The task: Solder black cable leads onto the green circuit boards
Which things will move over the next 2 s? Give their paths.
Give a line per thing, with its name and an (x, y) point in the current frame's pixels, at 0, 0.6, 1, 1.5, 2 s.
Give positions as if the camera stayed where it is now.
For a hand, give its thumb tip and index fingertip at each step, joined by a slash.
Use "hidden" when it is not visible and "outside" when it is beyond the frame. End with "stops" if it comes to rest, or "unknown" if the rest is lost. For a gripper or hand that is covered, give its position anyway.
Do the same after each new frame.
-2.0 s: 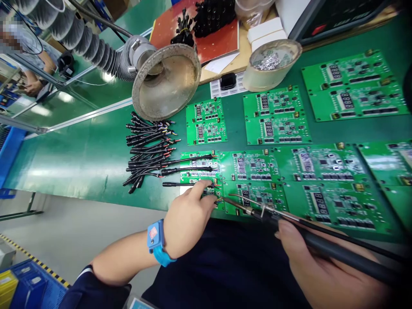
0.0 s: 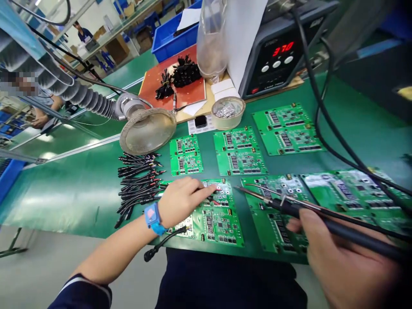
left hand: (200, 193)/(213, 186) (218, 189)/(223, 183) stops

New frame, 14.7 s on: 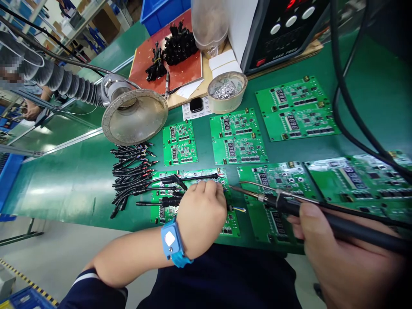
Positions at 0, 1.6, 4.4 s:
bunch of black cable leads: (195, 184) (200, 192) (199, 200)
left hand: (214, 195)/(217, 190) (210, 191)/(221, 180) (228, 236)/(228, 225)

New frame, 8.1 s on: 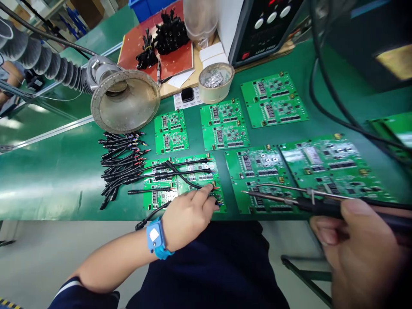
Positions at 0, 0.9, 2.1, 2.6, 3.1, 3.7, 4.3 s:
green circuit board panel: (160, 186) (160, 186) (160, 186) (160, 186) (160, 186) (139, 187) (123, 207)
bunch of black cable leads: (151, 190) (151, 190) (151, 190) (151, 190) (140, 195) (163, 180) (185, 165)
bunch of black cable leads: (190, 182) (186, 187) (251, 175) (267, 184) stops
left hand: (217, 207)/(213, 200) (208, 236)/(217, 222) (211, 216)/(213, 200) unknown

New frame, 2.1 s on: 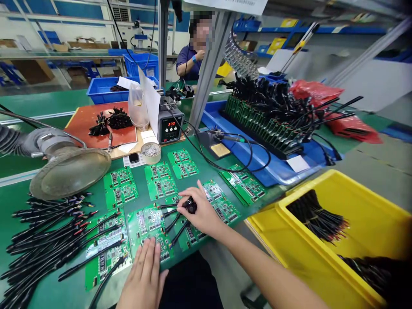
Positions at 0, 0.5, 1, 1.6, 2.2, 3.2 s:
green circuit board panel: (107, 249) (107, 249) (107, 249) (79, 259) (68, 281) (165, 231)
bunch of black cable leads: (92, 257) (92, 257) (75, 277) (109, 242) (131, 217) (216, 218)
bunch of black cable leads: (179, 213) (187, 217) (187, 217) (187, 217) (187, 217) hidden
right hand: (181, 206)/(181, 194) (92, 263)/(82, 236) outside/(62, 263) (106, 243)/(102, 239) (99, 242)/(97, 239) (210, 183)/(210, 178)

